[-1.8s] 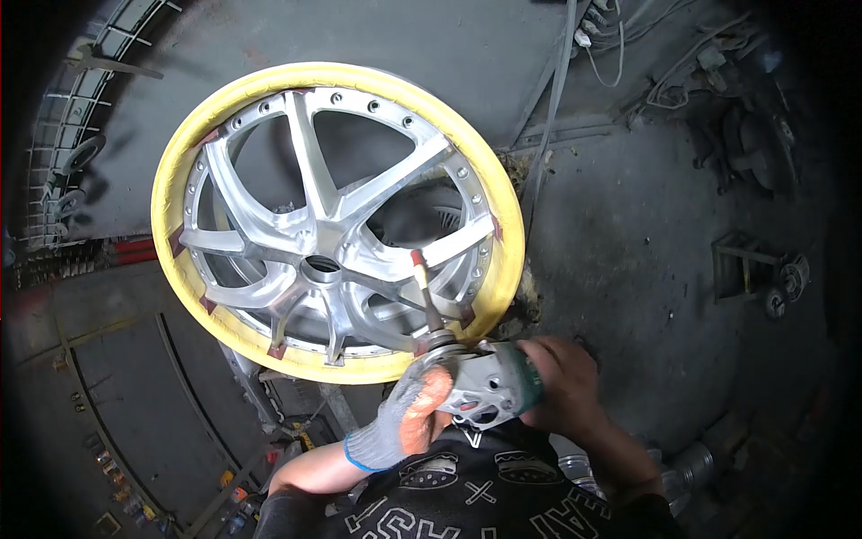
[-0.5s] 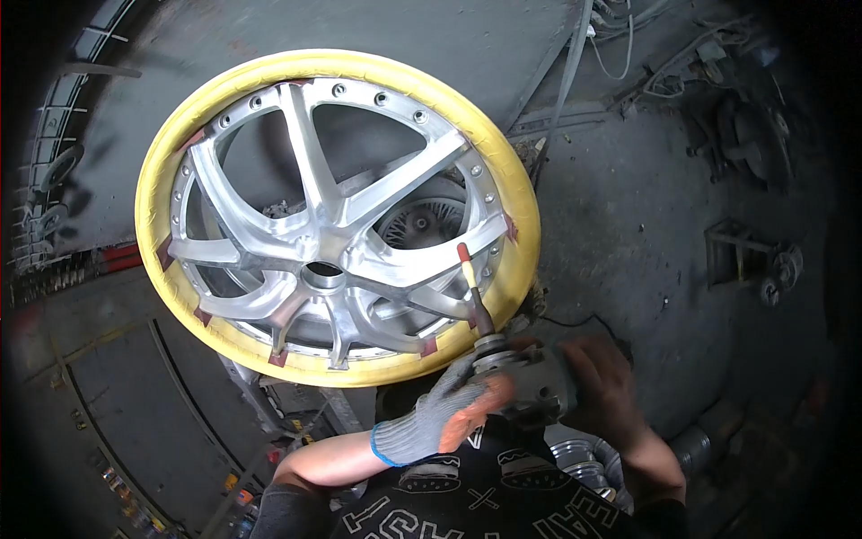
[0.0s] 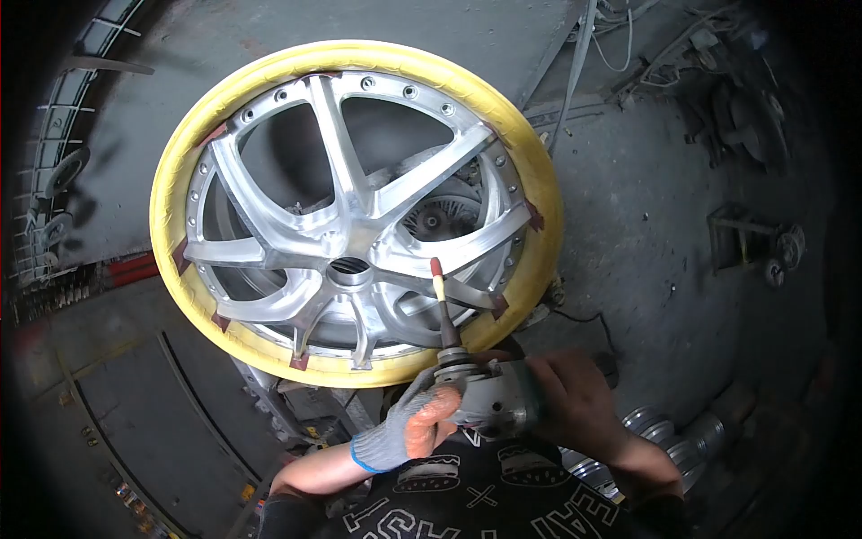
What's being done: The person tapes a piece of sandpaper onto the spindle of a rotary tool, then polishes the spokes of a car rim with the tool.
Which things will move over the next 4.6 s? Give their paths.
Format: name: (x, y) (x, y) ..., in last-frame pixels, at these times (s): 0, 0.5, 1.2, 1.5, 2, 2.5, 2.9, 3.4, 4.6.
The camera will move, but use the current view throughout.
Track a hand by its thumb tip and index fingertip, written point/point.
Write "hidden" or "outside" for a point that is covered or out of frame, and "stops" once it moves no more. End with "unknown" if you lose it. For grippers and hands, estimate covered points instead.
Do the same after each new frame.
green and silver rotary grinder with sanding spindle: (496, 396) (431, 395) (560, 373) (590, 346) (567, 367) (506, 395) (456, 400) (490, 399) (526, 392)
left hand: (449, 399)/(482, 359) (368, 383)/(422, 352) (497, 374)/(526, 349) (535, 344)/(545, 342) (518, 361)/(515, 384) (447, 385)/(478, 371) (392, 375)/(431, 364) (435, 393)/(459, 368) (469, 383)/(495, 365)
right hand: (537, 410)/(534, 363) (488, 409)/(477, 365) (617, 371)/(622, 335) (637, 344)/(642, 306) (626, 359)/(624, 318) (580, 394)/(576, 347) (539, 410)/(535, 358) (562, 406)/(559, 357) (591, 386)/(586, 343)

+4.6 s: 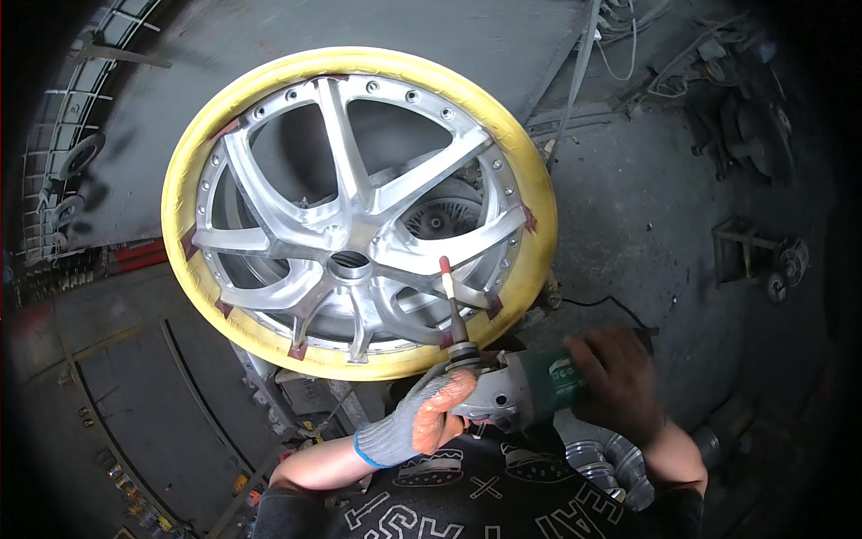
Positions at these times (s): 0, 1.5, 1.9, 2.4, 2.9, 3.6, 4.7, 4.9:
green and silver rotary grinder with sanding spindle: (512, 388) (572, 356) (591, 341) (533, 378) (492, 388) (443, 396) (589, 339) (593, 335)
left hand: (456, 375)/(484, 360) (533, 330)/(546, 347) (546, 329)/(566, 321) (486, 358)/(510, 353) (440, 382)/(454, 378) (402, 382)/(426, 364) (561, 344)/(569, 324) (556, 330)/(567, 323)
right hand: (578, 386)/(573, 343) (615, 357)/(615, 321) (630, 333)/(626, 302) (579, 368)/(574, 342) (540, 393)/(537, 354) (499, 406)/(491, 371) (610, 343)/(610, 305) (613, 335)/(611, 297)

